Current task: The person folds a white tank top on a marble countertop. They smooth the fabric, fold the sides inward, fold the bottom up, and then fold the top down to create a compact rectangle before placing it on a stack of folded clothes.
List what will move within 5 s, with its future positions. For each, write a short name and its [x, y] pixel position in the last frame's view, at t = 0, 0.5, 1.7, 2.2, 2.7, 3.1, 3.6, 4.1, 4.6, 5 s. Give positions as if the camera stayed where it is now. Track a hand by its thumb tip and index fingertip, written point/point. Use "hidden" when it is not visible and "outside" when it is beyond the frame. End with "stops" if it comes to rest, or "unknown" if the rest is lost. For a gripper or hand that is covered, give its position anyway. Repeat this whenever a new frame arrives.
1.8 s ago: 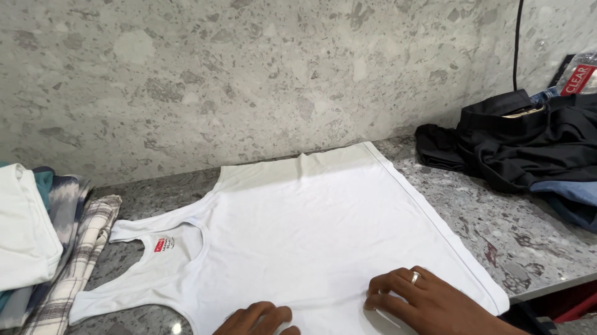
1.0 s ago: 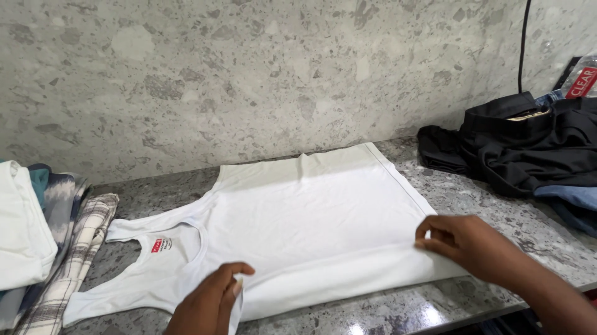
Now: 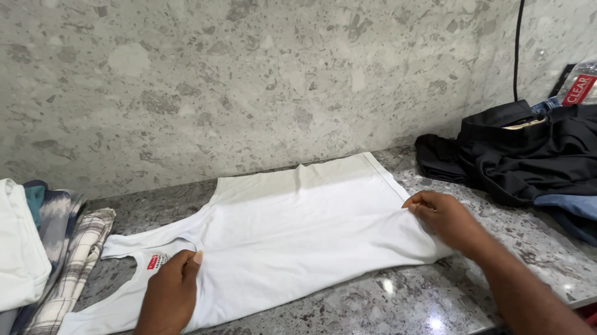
left hand: [202, 257]/[200, 265] [214, 263]/[199, 264] [206, 256]/[194, 255] [257, 257]/[256, 241] [300, 283]/[293, 247] [284, 290]/[261, 239] [283, 286]/[248, 239] [285, 285]/[253, 236] [276, 283]/[238, 240] [235, 194]/[234, 179]
right hand: [413, 210]/[408, 213] [414, 222]/[417, 205] [420, 209]/[429, 207] [390, 218]/[385, 208] [323, 267]/[333, 224] [371, 253]/[383, 214] [377, 252]/[388, 211] [364, 245]/[367, 210] [381, 238]/[385, 205] [373, 163]/[368, 153]

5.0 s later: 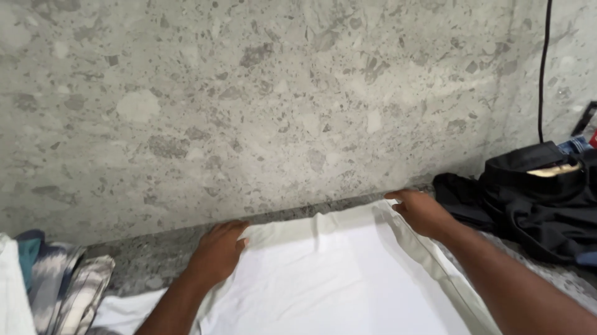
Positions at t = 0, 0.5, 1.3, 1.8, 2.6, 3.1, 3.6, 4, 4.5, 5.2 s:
white tank top: [303, 293] [298, 288] [298, 304] [298, 304] [299, 304] [297, 302] [295, 304] [294, 301] [298, 305] [299, 309]
left hand: [246, 242]/[245, 224] [241, 223]/[241, 227] [230, 279]/[234, 271] [235, 256]/[216, 255] [228, 264]/[223, 255] [240, 261]/[223, 246] [308, 289]/[295, 256] [309, 295]/[293, 254] [314, 298]/[297, 260] [310, 303]/[269, 257]
right hand: [394, 208]/[387, 196] [391, 200]/[391, 197] [429, 253]/[431, 247] [415, 228]/[430, 234] [424, 231]/[430, 222] [419, 223]/[432, 213] [313, 295]/[316, 253] [308, 298]/[314, 250] [310, 297]/[318, 250] [372, 264]/[381, 231]

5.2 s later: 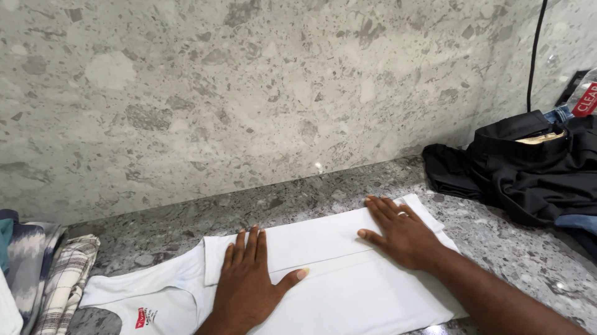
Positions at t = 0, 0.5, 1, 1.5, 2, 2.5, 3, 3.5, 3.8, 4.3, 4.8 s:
white tank top: [291, 279] [291, 281] [280, 287] [280, 280] [281, 282] [280, 278] [283, 277] [290, 276] [297, 275] [307, 265] [294, 275]
left hand: [303, 273]/[258, 230] [289, 266]/[240, 228] [323, 287]/[290, 231] [298, 269]/[252, 228] [302, 270]/[254, 224] [292, 272]/[246, 231] [286, 269]/[236, 232] [347, 242]/[342, 224] [403, 205]/[413, 193] [409, 196]/[419, 192] [333, 186]/[350, 179]
right hand: [362, 233]/[371, 200] [382, 216]/[400, 183] [320, 271]/[321, 225] [379, 223]/[387, 191] [352, 240]/[357, 205] [376, 222]/[387, 192] [381, 222]/[391, 192] [448, 220]/[465, 227] [468, 257]/[496, 273] [466, 264]/[485, 262] [412, 283]/[413, 238]

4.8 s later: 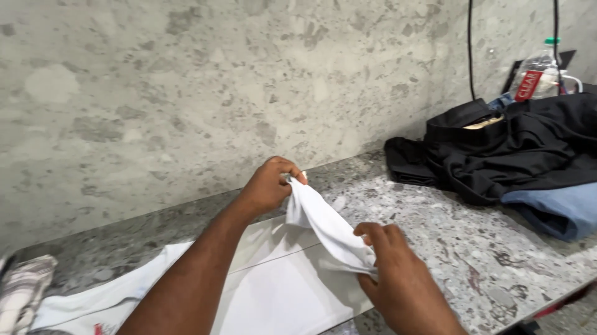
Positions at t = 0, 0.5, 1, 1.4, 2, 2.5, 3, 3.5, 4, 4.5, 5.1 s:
white tank top: [247, 284] [214, 299] [199, 310] [195, 311] [193, 315] [198, 315] [203, 312] [195, 317] [181, 320] [179, 319] [176, 319]
left hand: [287, 192]/[302, 184] [217, 229]/[222, 222] [214, 246]/[197, 231] [192, 255]/[189, 229] [213, 244]/[196, 242] [214, 240]/[205, 245] [216, 245]/[205, 240] [205, 246]/[194, 248] [234, 301]/[217, 316] [210, 296]/[198, 288] [210, 324]/[207, 297]
right hand: [358, 279]/[358, 235] [250, 320]/[255, 304] [225, 260]/[233, 245] [215, 265]/[212, 251] [238, 238]/[236, 231] [255, 235]/[257, 230] [264, 223]/[271, 221] [257, 242]/[257, 233] [227, 283]/[230, 278] [231, 275]/[230, 268] [237, 292]/[248, 283]

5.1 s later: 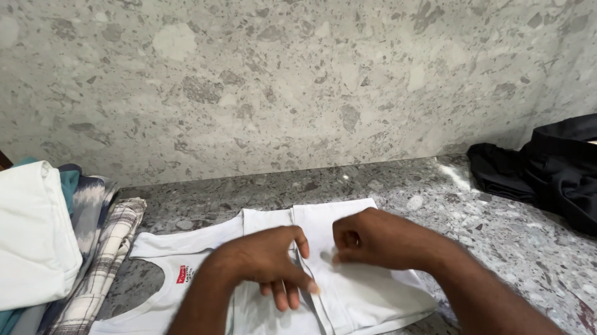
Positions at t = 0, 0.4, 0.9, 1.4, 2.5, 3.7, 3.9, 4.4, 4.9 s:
white tank top: [278, 274] [277, 275] [277, 276] [280, 271] [304, 254] [306, 257] [302, 259] [301, 254] [306, 249]
left hand: [310, 286]/[302, 261] [332, 241]/[328, 219] [343, 250]/[325, 219] [349, 264]/[325, 221] [388, 207]/[375, 182] [429, 295]/[388, 235] [393, 261]/[368, 225] [366, 246]/[338, 209] [366, 252]/[331, 208]
right hand: [338, 263]/[346, 257] [348, 334]/[348, 320] [368, 213]/[372, 227] [371, 200]/[378, 202] [416, 216]/[423, 204] [370, 196]/[375, 172] [376, 204]/[387, 170] [351, 226]/[353, 193] [395, 201]/[412, 203]

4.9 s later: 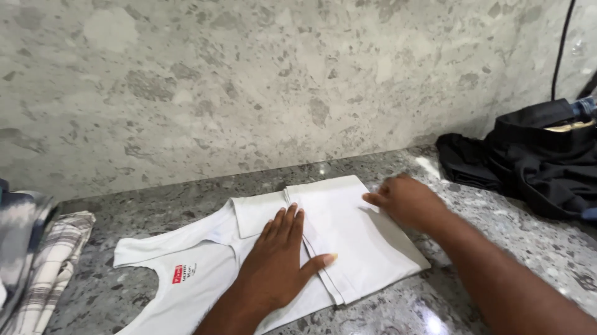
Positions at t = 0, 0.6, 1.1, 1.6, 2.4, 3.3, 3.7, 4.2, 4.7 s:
white tank top: [271, 256] [269, 258] [251, 262] [250, 261] [248, 262] [245, 260] [228, 255] [175, 278] [202, 283]
left hand: [331, 256]/[295, 210] [320, 243]/[304, 208] [297, 217]/[271, 194] [309, 249]/[285, 194] [294, 221]/[295, 198] [278, 220]/[270, 190] [206, 226]/[201, 197] [105, 268]/[107, 238] [178, 268]/[169, 228]
right hand: [361, 198]/[378, 199] [363, 194]/[368, 196] [321, 203]/[307, 181] [309, 200]/[303, 173] [294, 272]/[327, 260] [284, 297]/[284, 282] [219, 326]/[205, 309] outside [210, 303]/[216, 260]

